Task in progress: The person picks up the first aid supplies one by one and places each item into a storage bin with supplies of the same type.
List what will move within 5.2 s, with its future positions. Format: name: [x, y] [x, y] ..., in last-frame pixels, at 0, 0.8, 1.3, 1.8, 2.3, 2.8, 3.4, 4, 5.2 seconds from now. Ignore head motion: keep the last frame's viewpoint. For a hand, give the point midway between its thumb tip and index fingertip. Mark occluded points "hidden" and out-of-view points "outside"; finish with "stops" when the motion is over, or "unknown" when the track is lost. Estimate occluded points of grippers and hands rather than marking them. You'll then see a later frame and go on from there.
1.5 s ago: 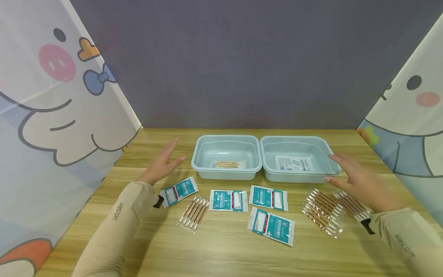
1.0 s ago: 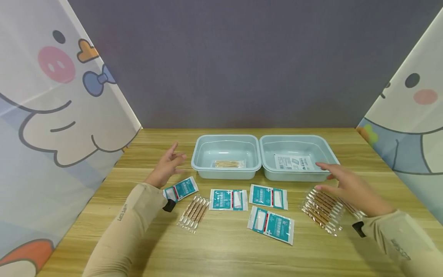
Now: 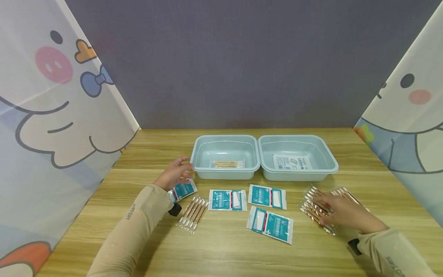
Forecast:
clear packet of brown cotton swabs: [320, 201] [317, 203] [316, 205] [314, 208] [309, 206] [306, 201] [297, 194] [285, 191] [275, 177]
right hand: [320, 216] [315, 217] [316, 219] [319, 223] [315, 217] [313, 208] [302, 200] [289, 195] [280, 179]

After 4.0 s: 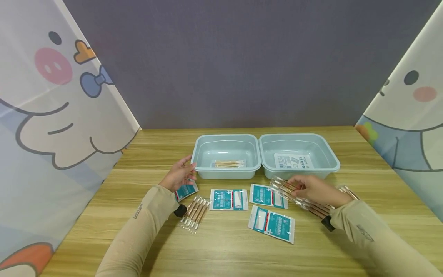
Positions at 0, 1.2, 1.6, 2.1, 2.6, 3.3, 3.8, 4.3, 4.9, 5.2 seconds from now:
clear packet of brown cotton swabs: [287, 190] [276, 176] [273, 174] [267, 167] [261, 160] [249, 153] [240, 148] [236, 144] [229, 143] [227, 146]
right hand: [291, 194] [281, 178] [276, 174] [270, 168] [264, 161] [253, 154] [245, 150] [243, 146] [236, 144] [234, 146]

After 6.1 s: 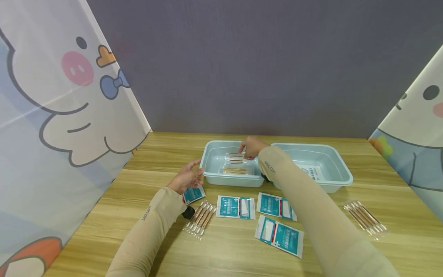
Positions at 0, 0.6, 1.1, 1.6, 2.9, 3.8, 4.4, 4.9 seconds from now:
clear packet of brown cotton swabs: [235, 158] [236, 170] stops
right hand: [244, 158] [246, 156] [251, 160] [272, 168] unknown

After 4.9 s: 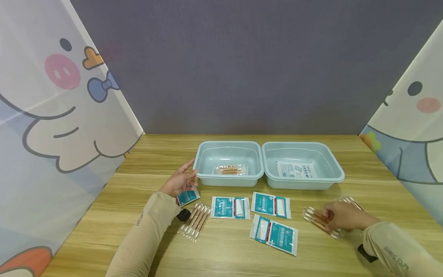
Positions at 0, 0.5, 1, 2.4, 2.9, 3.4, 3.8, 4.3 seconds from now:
clear packet of brown cotton swabs: [322, 222] [315, 218] [309, 210] [269, 159] [254, 153] [241, 147] [238, 146] [234, 148]
right hand: [331, 229] [324, 223] [314, 208] [275, 155] [259, 148] [244, 144] [240, 143] [235, 145]

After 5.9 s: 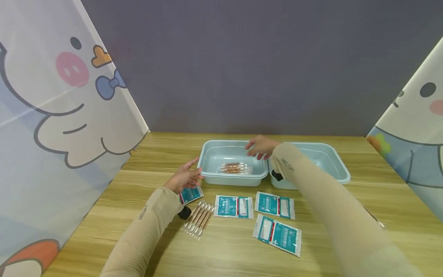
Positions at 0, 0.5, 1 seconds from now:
right hand: [247, 153] [266, 161] [274, 170]

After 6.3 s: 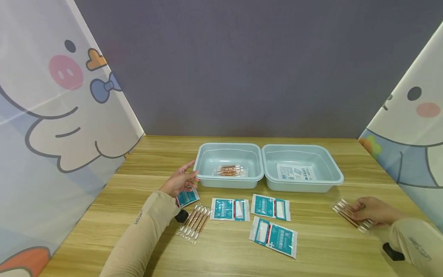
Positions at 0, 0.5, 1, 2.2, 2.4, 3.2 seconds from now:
clear packet of brown cotton swabs: hidden hidden [351, 210] [303, 189] [295, 184] [278, 176]

